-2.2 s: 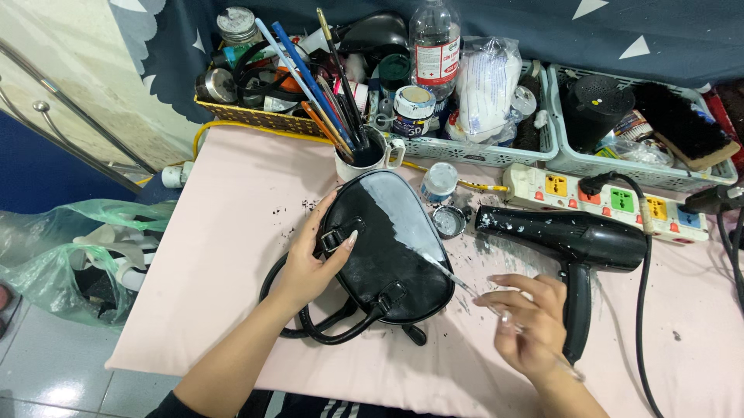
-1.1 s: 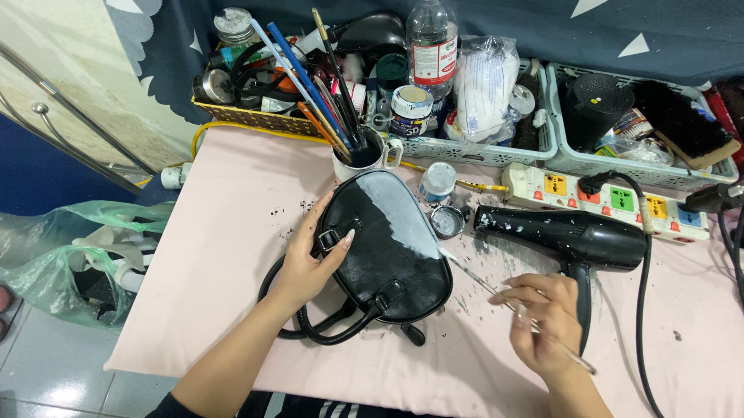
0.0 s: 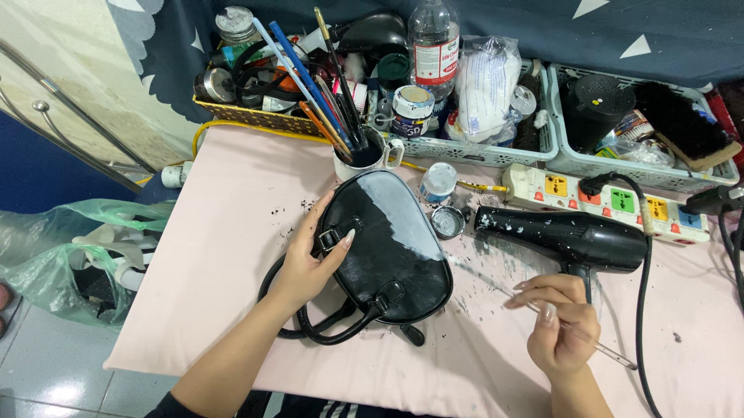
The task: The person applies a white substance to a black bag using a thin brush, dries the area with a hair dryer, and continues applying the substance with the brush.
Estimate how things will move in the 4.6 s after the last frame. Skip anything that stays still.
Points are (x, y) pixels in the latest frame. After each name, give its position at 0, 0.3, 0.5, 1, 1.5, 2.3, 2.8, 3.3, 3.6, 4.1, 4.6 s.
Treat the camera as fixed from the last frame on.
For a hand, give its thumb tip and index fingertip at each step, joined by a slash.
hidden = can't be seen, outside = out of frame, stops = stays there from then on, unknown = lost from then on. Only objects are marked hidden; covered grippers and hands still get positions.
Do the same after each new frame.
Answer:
thin paintbrush: (542, 313) (547, 277) (539, 274) (553, 280) (544, 284) (497, 293) (495, 297) (501, 287) (496, 290) (501, 300) (492, 254)
right hand: (547, 298)/(552, 305) (558, 268)/(557, 278) (552, 269)/(549, 278) (562, 269)/(560, 277) (561, 274)/(560, 284) (509, 288)/(514, 296) (502, 289)/(511, 301) (522, 280)/(523, 287) (505, 289)/(511, 296) (500, 289)/(510, 297) (493, 256)/(498, 251)

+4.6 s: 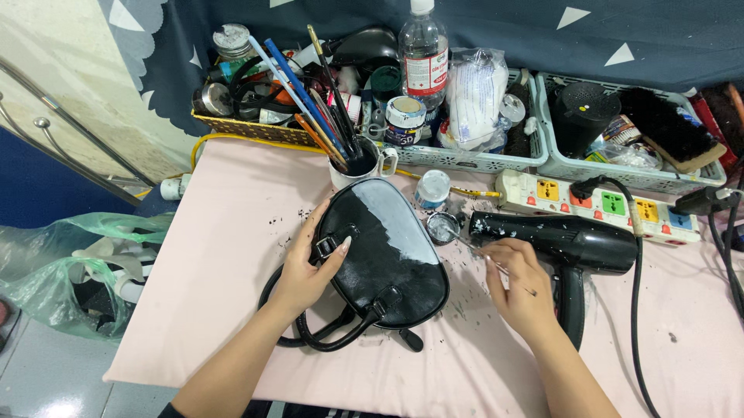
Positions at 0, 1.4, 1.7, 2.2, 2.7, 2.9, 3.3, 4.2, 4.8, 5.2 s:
thin paintbrush: (488, 259) (507, 314) (492, 310) (493, 312) (506, 323) (503, 323) (477, 308) (464, 291) (467, 288) (470, 293)
right hand: (489, 261)/(493, 256) (507, 308)/(511, 308) (501, 307)/(508, 309) (500, 308)/(508, 311) (499, 308)/(505, 312) (490, 305)/(494, 308) (479, 301)/(483, 304) (462, 284)/(466, 285) (464, 277)/(470, 280) (460, 278)/(465, 280)

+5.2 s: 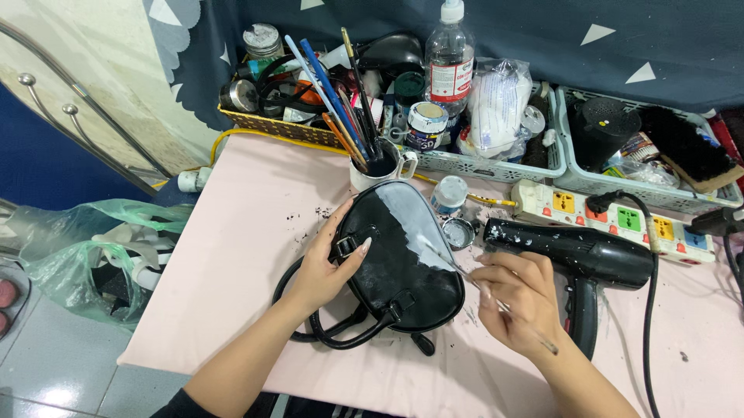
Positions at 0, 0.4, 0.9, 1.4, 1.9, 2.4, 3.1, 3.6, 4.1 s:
thin paintbrush: (488, 295) (489, 284) (508, 292) (499, 273) (551, 237) (503, 234) (516, 245) (513, 312) (495, 309)
right hand: (478, 280)/(484, 282) (482, 272)/(487, 275) (490, 269)/(497, 272) (500, 265)/(506, 266) (550, 231)/(551, 234) (500, 237)/(502, 233) (518, 244)/(519, 244) (506, 309)/(513, 301) (484, 308)/(493, 302)

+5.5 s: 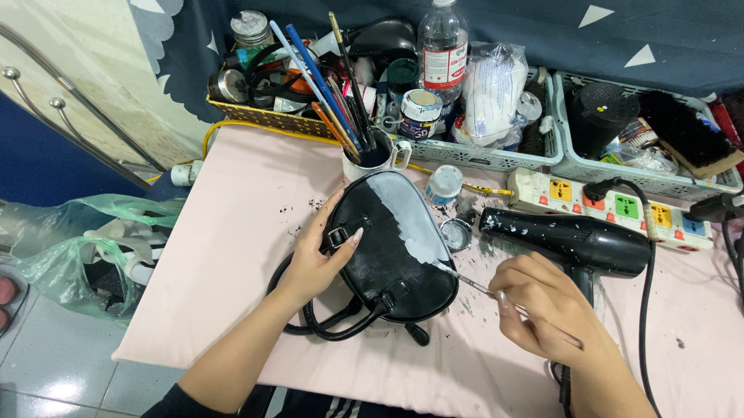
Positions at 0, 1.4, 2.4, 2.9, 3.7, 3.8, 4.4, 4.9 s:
thin paintbrush: (507, 303) (511, 303) (515, 301) (554, 280) (473, 249) (479, 255) (490, 254) (554, 218)
right hand: (492, 300)/(503, 295) (501, 306)/(514, 298) (510, 298)/(522, 294) (534, 265)/(548, 272) (466, 247)/(475, 246) (468, 249)/(479, 249) (468, 240)/(479, 241) (555, 214)/(559, 215)

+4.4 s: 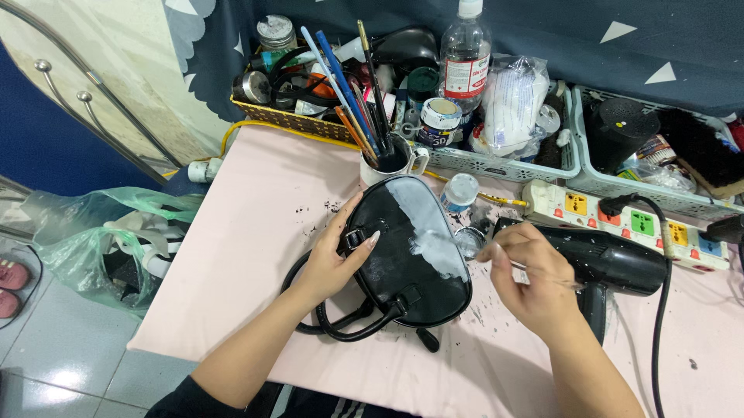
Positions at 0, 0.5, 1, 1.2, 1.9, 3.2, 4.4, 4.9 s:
thin paintbrush: (507, 264) (572, 231) (519, 234) (521, 236) (513, 243) (475, 299) (476, 304) (485, 312)
right hand: (485, 249)/(496, 250) (573, 228)/(577, 228) (507, 239)/(514, 235) (505, 240)/(514, 239) (506, 243)/(517, 242) (462, 298)/(477, 292) (470, 308)/(479, 296) (475, 306)/(489, 303)

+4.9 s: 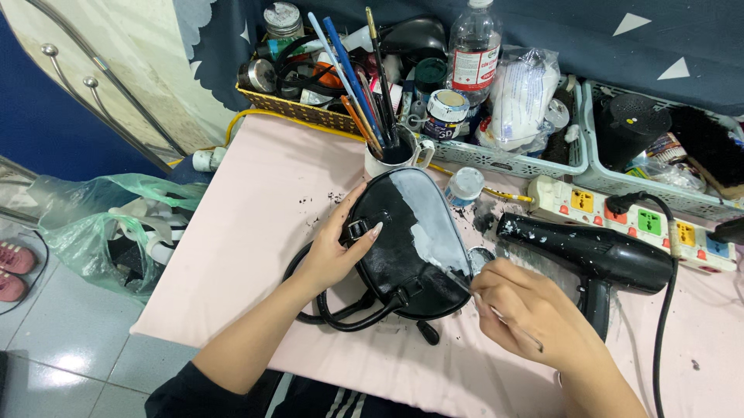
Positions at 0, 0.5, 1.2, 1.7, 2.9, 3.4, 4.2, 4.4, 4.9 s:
thin paintbrush: (491, 309) (493, 304) (509, 310) (468, 277) (481, 282) (475, 276) (482, 287) stops
right hand: (480, 302)/(495, 300) (487, 304)/(499, 300) (501, 309)/(509, 306) (464, 280)/(474, 275) (471, 278)/(480, 278) (472, 281)/(477, 277) (468, 281)/(482, 276) (467, 279)/(483, 276) (463, 274)/(478, 281)

